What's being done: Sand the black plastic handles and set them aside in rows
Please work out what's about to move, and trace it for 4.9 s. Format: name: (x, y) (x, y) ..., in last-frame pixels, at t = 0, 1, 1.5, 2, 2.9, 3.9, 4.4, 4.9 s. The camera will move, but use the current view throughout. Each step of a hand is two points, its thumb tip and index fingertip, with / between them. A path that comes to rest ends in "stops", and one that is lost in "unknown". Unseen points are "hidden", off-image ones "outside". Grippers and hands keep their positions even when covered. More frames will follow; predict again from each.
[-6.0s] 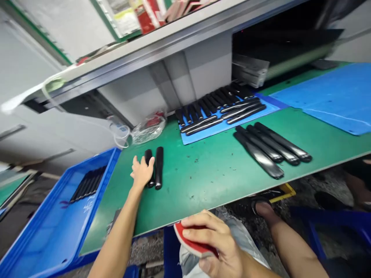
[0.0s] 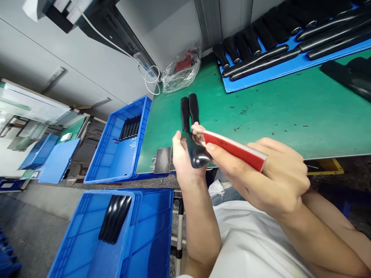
red and gray sanding pad: (233, 151) (218, 209) (219, 195) (269, 201) hidden (280, 115) (292, 118) (304, 122)
black contoured plastic handle: (195, 150) (188, 141) (187, 139) (176, 112) (179, 117) stops
long black plastic handle: (350, 80) (350, 80) (350, 80) (350, 80) hidden (148, 162) (123, 141) (159, 166)
left hand: (182, 130)/(193, 128) (180, 129)/(185, 122) (180, 131)/(188, 125) (180, 106)/(171, 101) (343, 90)/(360, 87) (150, 152)/(154, 142) (129, 142)/(142, 149) (171, 152)/(170, 165)
right hand: (217, 154)/(206, 153) (208, 199)/(189, 202) (206, 226)/(181, 240) (256, 183)/(244, 179) unknown

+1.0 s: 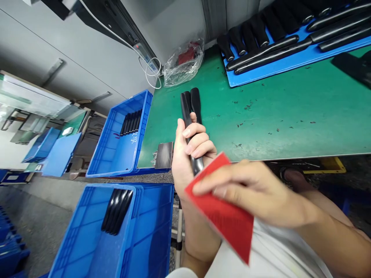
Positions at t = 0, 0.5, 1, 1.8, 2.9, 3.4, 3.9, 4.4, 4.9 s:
red and gray sanding pad: (223, 205) (223, 190) (276, 198) hidden (289, 110) (301, 113) (314, 117) (297, 117) (287, 128)
black contoured plastic handle: (191, 135) (190, 134) (178, 106) (180, 111) stops
long black plastic handle: (356, 71) (356, 71) (356, 71) outside (146, 156) (124, 134) (160, 159) (237, 114) (223, 121)
left hand: (182, 123)/(188, 115) (183, 125)/(191, 118) (182, 100)/(173, 95) (358, 84)/outside (152, 146)/(156, 137) (130, 137)/(143, 144) (173, 147)/(172, 160) (213, 116)/(218, 112) (201, 126)/(213, 121)
right hand: (212, 195)/(192, 197) (209, 222)/(184, 235) (262, 179)/(250, 175) unknown

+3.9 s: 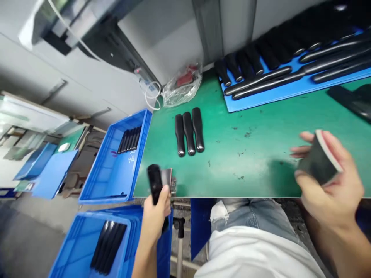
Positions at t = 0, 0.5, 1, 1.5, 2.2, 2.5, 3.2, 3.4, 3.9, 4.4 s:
red and gray sanding pad: (320, 161) (315, 217) (309, 253) hidden hidden hidden (224, 213) (248, 116) (245, 190) (208, 197)
long black plastic handle: (158, 195) (237, 181) (225, 187) (196, 219) (187, 207) (189, 206) (214, 223) (242, 257) (210, 201) (203, 226)
left hand: (172, 181)/(170, 193) (213, 154)/(219, 152) (201, 167)/(214, 169) (181, 163)/(186, 179) (180, 151)/(187, 161) (184, 151)/(187, 164) (213, 169)/(222, 160) (229, 213)/(231, 191) (203, 168)/(207, 161) (213, 191)/(211, 173)
right hand: (286, 165)/(318, 128) (288, 226)/(298, 150) (294, 250)/(269, 169) unknown

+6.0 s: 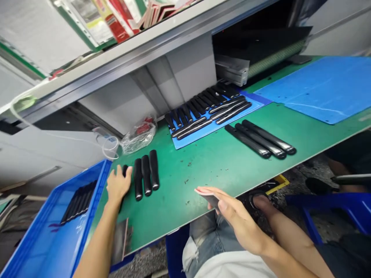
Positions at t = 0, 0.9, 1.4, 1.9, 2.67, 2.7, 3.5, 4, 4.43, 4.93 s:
red and gray sanding pad: (209, 198) (291, 213) (232, 208) (200, 220) (188, 219) (186, 224) outside (165, 260) outside outside
long black plastic handle: (248, 141) (228, 145) (10, 257) outside (83, 268) (90, 264) (115, 264) (121, 256) (121, 252) (126, 245)
right hand: (217, 198)/(198, 192) (314, 195)/(275, 180) (243, 189)/(220, 186) (205, 193)/(185, 195) (198, 212)/(183, 195) (192, 219)/(179, 198) outside/(121, 245) outside/(160, 238) outside outside

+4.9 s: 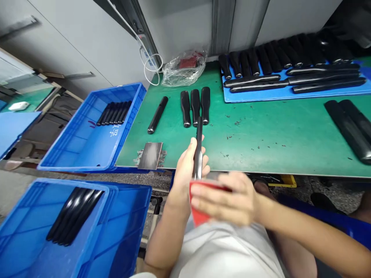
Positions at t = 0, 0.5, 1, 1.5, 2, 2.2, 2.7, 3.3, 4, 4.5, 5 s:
red and gray sanding pad: (206, 202) (258, 116) (228, 151) (190, 218) (250, 182) (252, 187) (259, 176) (255, 168) (224, 197) (258, 149) (270, 171)
black contoured plastic handle: (185, 109) (185, 109) (185, 109) (185, 109) (185, 109) (185, 109) (170, 106) (193, 138) (199, 141) (199, 143) (188, 124)
long black plastic handle: (198, 161) (204, 206) (218, 186) (184, 165) (150, 110) (154, 115) stops
left hand: (198, 137)/(205, 140) (202, 178)/(215, 177) (219, 180)/(229, 178) (186, 141)/(185, 141) (162, 104)/(155, 100) (183, 107)/(175, 102) (177, 99)/(175, 105) (188, 122)/(184, 132) (194, 123)/(188, 135) (192, 125)/(185, 134) (189, 113)/(189, 116)
right hand: (204, 228)/(191, 210) (265, 124)/(248, 109) (234, 166)/(219, 151) (192, 244)/(175, 223) (262, 190)/(241, 160) (259, 173)/(247, 156) (277, 156)/(256, 145) (252, 182)/(247, 138) (231, 151)/(229, 134) (246, 157)/(251, 137) (262, 185)/(270, 163)

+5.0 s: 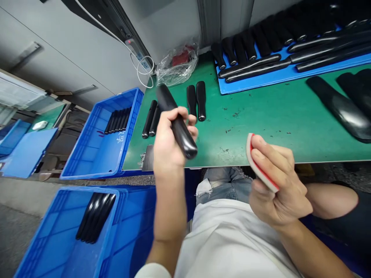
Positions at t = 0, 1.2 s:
red and gray sanding pad: (260, 164) (264, 148)
black contoured plastic handle: (191, 101) (212, 133)
black contoured plastic handle: (176, 122) (181, 102)
left hand: (179, 110)/(179, 113) (214, 115)/(217, 121)
right hand: (255, 179)/(257, 155) (223, 158)/(260, 113)

